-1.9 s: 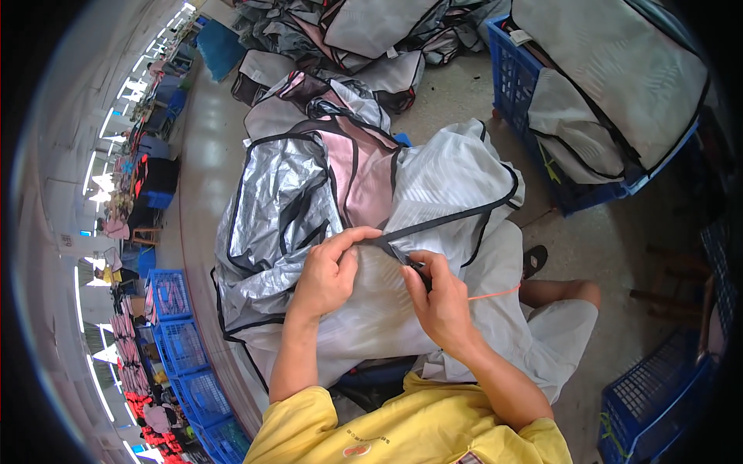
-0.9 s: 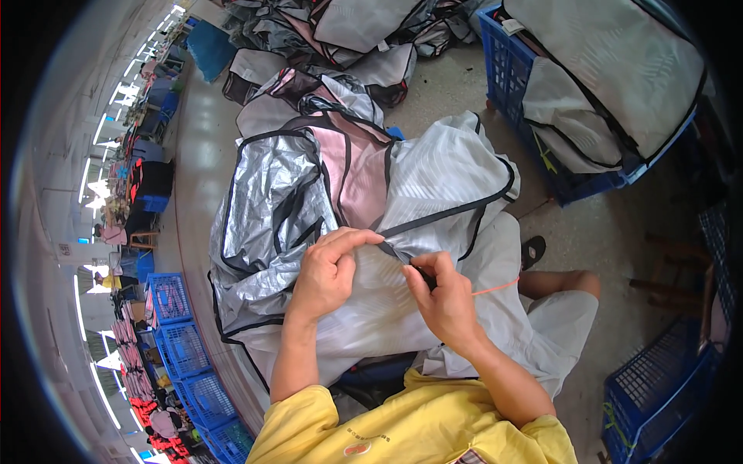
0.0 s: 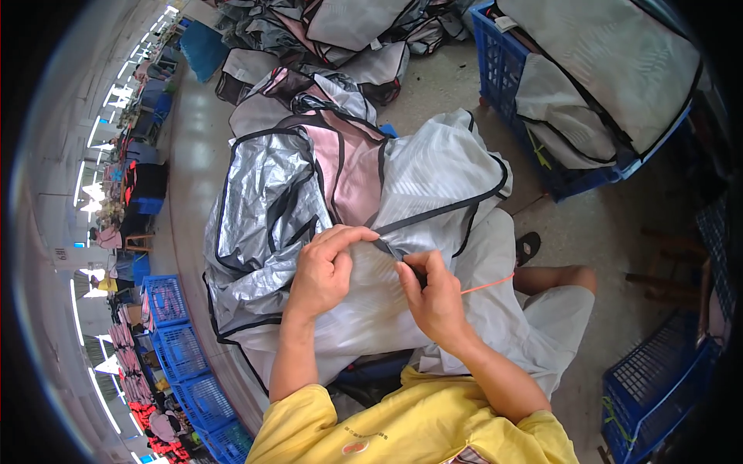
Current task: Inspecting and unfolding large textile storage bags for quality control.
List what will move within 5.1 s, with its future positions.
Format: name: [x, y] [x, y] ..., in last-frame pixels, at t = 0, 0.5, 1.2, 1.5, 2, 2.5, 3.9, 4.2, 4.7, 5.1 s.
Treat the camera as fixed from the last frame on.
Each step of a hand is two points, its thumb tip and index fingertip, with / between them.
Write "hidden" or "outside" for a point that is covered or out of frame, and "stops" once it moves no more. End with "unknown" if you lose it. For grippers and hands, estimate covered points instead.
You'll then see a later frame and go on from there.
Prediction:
black thread snips with orange cord: [411, 266] [413, 267] [428, 263] [446, 263] [410, 261] [406, 259] [439, 257] [422, 243] [417, 239] [412, 240]
left hand: [344, 253]/[370, 237] [351, 251]/[369, 237] [354, 250]/[370, 236] [373, 240]/[376, 231] [371, 230]/[372, 223] [371, 232]/[372, 225] [389, 222]/[376, 225] [390, 211]/[372, 225] stops
right hand: [400, 268]/[413, 261] [405, 272]/[419, 264] [416, 250]/[426, 244] [433, 260]/[442, 246] [400, 264]/[418, 255] [399, 263]/[413, 254] [429, 262]/[438, 246] [418, 252]/[425, 235] [413, 245]/[416, 231] [408, 247]/[411, 232]

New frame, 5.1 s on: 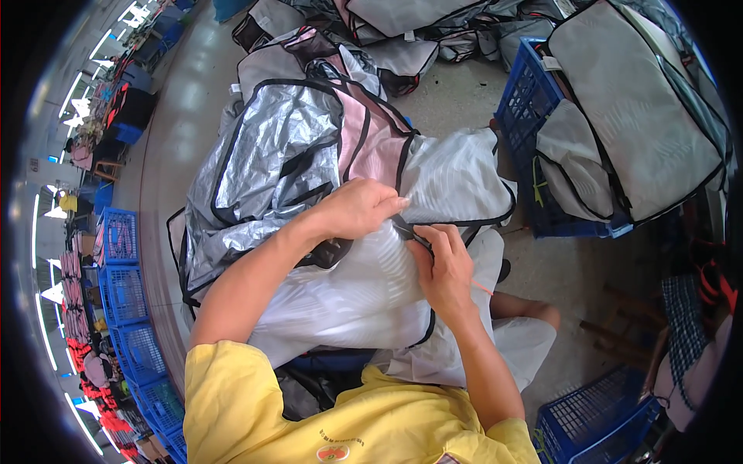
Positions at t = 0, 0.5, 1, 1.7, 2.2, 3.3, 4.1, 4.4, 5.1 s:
gray and pink storage bag with black trim and silver lining: [345, 215] [344, 216] [298, 265] [335, 231] [348, 229] [378, 208] [386, 202] [386, 198] [276, 182]
black thread snips with orange cord: [419, 239] [428, 236] [477, 269] [420, 176] [588, 324] hidden [539, 329] [536, 319] [553, 308]
left hand: [405, 205]/[382, 216] [404, 200]/[385, 214] [148, 254]/[156, 238] [214, 224]/[208, 223] [205, 222]/[203, 222] [302, 90]/[278, 92] [308, 89]/[286, 90] [291, 76]/[271, 67] [86, 184]/[85, 214]
right hand: [413, 245]/[420, 231] [422, 242]/[431, 228] [465, 252]/[463, 248] [401, 175]/[409, 179] [588, 312]/[571, 313] unknown

